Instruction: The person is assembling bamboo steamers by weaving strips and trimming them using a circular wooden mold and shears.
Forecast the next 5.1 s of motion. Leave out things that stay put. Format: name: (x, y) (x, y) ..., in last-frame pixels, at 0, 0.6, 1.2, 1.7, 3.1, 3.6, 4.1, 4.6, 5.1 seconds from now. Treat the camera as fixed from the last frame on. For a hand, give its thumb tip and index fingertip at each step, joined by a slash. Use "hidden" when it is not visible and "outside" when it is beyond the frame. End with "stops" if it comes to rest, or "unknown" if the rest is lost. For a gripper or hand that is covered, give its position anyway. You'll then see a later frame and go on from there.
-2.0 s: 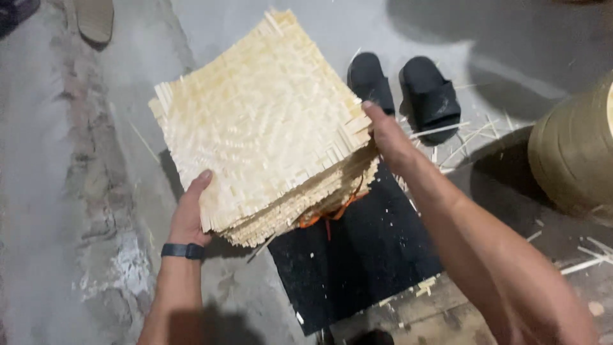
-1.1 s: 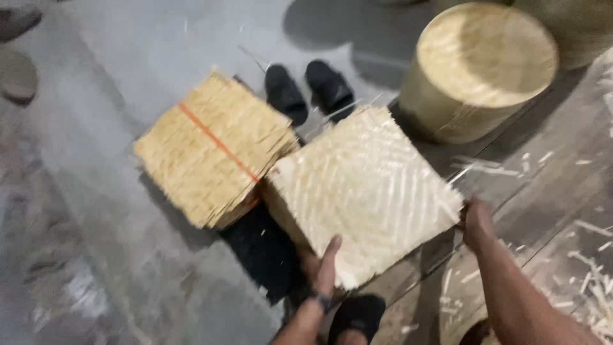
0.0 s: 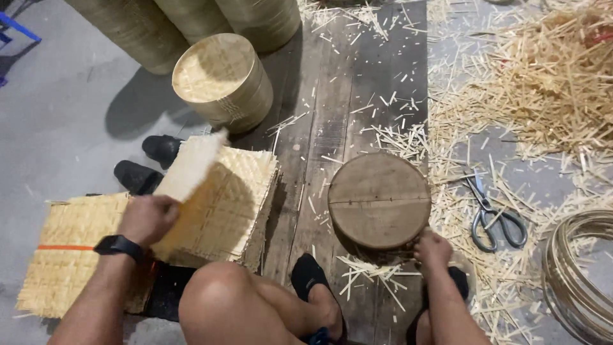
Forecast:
woven bamboo mat: (192, 187) (237, 119) (376, 206) (377, 196) (373, 199) stops
thin bamboo hoop: hidden hidden hidden hidden hidden outside outside (387, 186) (389, 219)
left hand: (179, 212)/(178, 209) (197, 191)/(201, 179) (326, 200)/(309, 196) (330, 195)/(321, 195) (373, 247)/(379, 201) (370, 243)/(377, 198) (376, 243)/(379, 197) (316, 173)/(321, 179) (327, 179)/(329, 193)
right hand: (421, 233)/(421, 239) (452, 205)/(440, 207) (428, 213)/(433, 216) (373, 220)/(379, 197) (586, 268)/outside (612, 273)/outside outside (479, 181)/(447, 184) (446, 168)/(436, 186)

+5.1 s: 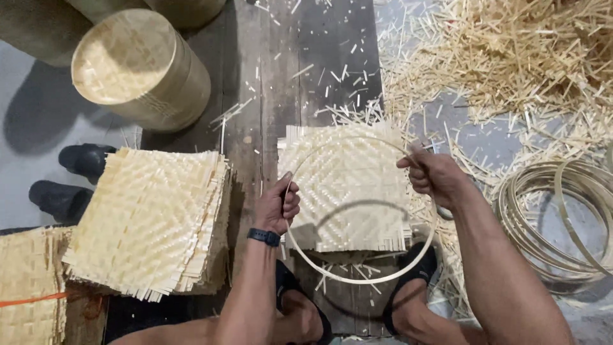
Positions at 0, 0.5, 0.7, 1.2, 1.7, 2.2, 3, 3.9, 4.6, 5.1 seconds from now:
thin bamboo hoop: (359, 208) (354, 183) (355, 178) (340, 191) (340, 186) (343, 193) (353, 205) (344, 201) (348, 198) (347, 197)
left hand: (287, 173)/(292, 189) (276, 173)/(283, 186) (275, 173)/(284, 186) (283, 197)/(279, 190) (285, 196)/(279, 187) (289, 199)/(286, 195) (335, 148)/(332, 150) (321, 147)/(322, 150) (289, 166)/(295, 184) (289, 167)/(283, 171)
right hand: (413, 145)/(404, 166) (436, 145)/(429, 167) (437, 142)/(427, 165) (391, 183)/(395, 169) (391, 180)/(398, 175) (395, 186)/(400, 182) (340, 199)/(340, 185) (376, 146)/(378, 162) (314, 161)/(318, 139) (325, 241)/(320, 217)

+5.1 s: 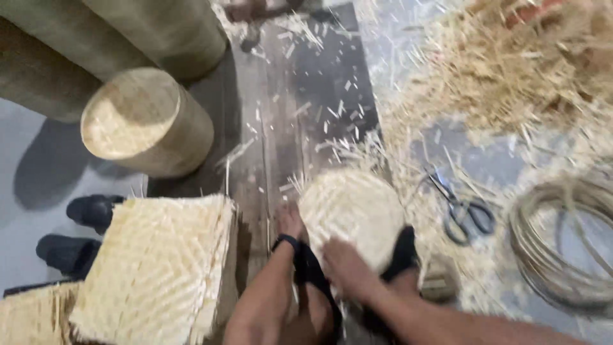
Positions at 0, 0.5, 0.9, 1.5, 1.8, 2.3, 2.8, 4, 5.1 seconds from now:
woven bamboo mat: (351, 222) (350, 225) (350, 204) (370, 231) (369, 227) (359, 220) (365, 226) (357, 232) (353, 233)
thin bamboo hoop: (351, 225) (349, 227) (350, 202) (369, 232) (368, 228) (359, 220) (364, 227) (356, 232) (352, 234)
round wooden mold: hidden hidden (350, 210) (369, 230) (368, 226) (359, 220) (364, 227) (356, 232) (352, 236)
metal shears: (457, 206) (457, 206) (457, 206) (457, 206) (459, 207) (418, 226) (423, 219) (418, 204) (399, 200)
left hand: (292, 198)/(286, 201) (287, 210)/(290, 212) (265, 212)/(285, 207) (374, 223)/(335, 206) (384, 231)/(338, 203) (393, 215)/(346, 192) (399, 230)/(362, 192) (377, 263)/(377, 211) (387, 252)/(356, 215)
right hand: (329, 273)/(324, 248) (419, 218)/(427, 213) (427, 191)/(403, 198) (433, 208)/(439, 203) (465, 233)/(474, 224) (406, 232)/(412, 237) (430, 233)/(442, 221) (425, 212)/(437, 205) (407, 208)/(421, 208)

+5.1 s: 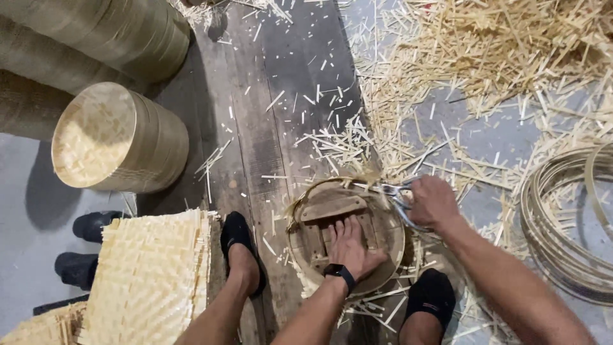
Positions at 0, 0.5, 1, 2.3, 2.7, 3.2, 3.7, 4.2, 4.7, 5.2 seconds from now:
woven bamboo mat: (346, 237) (344, 240) (339, 237) (340, 240) (338, 240) (340, 240) (341, 239) (342, 244) (336, 244) (340, 252)
thin bamboo hoop: (346, 237) (344, 240) (339, 237) (340, 240) (338, 240) (340, 240) (341, 239) (342, 244) (336, 244) (340, 252)
round wooden mold: (346, 239) (344, 240) (339, 237) (340, 240) (338, 240) (340, 240) (341, 239) (342, 244) (336, 244) (340, 252)
metal shears: (395, 195) (399, 196) (406, 196) (409, 202) (400, 204) (405, 201) (414, 196) (406, 203) (418, 193) (397, 208)
left hand: (384, 254)/(350, 216) (362, 269)/(352, 226) (355, 261)/(349, 219) (369, 269)/(348, 220) (380, 232)/(337, 215) (382, 260)/(347, 222) (372, 283)/(357, 233) (350, 294)/(360, 245) (376, 238)/(332, 209) (346, 292)/(370, 247)
right hand: (405, 201)/(421, 199) (418, 200)/(425, 193) (421, 204)/(430, 201) (419, 214)/(435, 212) (410, 213)/(421, 204) (421, 212)/(432, 208) (417, 214)/(439, 209) (416, 212)/(429, 205) (417, 210)/(442, 210) (414, 217)/(426, 206)

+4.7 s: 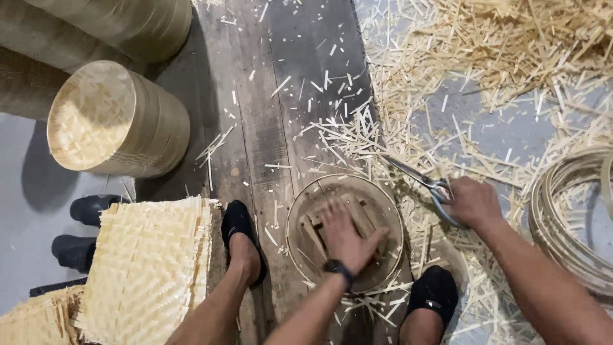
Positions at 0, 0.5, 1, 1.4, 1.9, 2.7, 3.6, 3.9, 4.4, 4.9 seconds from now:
woven bamboo mat: (345, 234) (348, 242) (347, 245) (350, 246) (349, 246) (354, 254) (359, 228) (358, 227) (330, 216) (295, 195)
thin bamboo hoop: (345, 234) (348, 242) (347, 245) (350, 246) (349, 246) (354, 254) (359, 228) (358, 227) (336, 215) (295, 195)
round wooden mold: (345, 234) (348, 242) (347, 246) (350, 246) (349, 246) (354, 255) (358, 228) (357, 228) (349, 211) (442, 252)
metal shears: (431, 185) (408, 200) (400, 198) (394, 196) (392, 193) (471, 183) stops
left hand: (386, 229)/(342, 198) (352, 282)/(379, 238) (343, 278)/(378, 259) (346, 277)/(378, 271) (346, 285)/(368, 284) (366, 197)/(359, 195) (322, 263)/(316, 256) (329, 270)/(325, 270) (318, 235)/(307, 219) (236, 211)/(254, 217)
right hand: (428, 202)/(454, 203) (425, 209)/(438, 199) (412, 208)/(427, 200) (406, 206)/(424, 197) (405, 197)/(418, 193) (399, 236)/(405, 241) (415, 244)/(417, 246) (414, 241)/(417, 244) (345, 227)/(359, 211) (468, 241)/(442, 233)

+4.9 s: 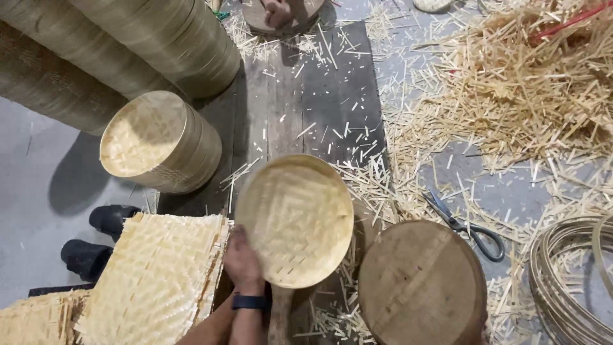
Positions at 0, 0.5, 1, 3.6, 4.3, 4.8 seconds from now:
woven bamboo mat: (294, 220) (350, 241) (363, 247) (133, 140) stops
thin bamboo hoop: (294, 220) (350, 241) (363, 247) (133, 140) stops
round wooden mold: (422, 286) (379, 283) (371, 276) (371, 276) hidden hidden
woven bamboo mat: hidden hidden hidden (152, 283) (370, 279) (366, 259)
left hand: (239, 227)/(252, 237) (295, 266)/(301, 267) (332, 318)/(345, 301) (204, 289)/(168, 267) outside/(378, 322) (308, 265)/(296, 264)
right hand: (446, 280)/(424, 272) (427, 280)/(411, 274) (429, 296)/(416, 307) unknown

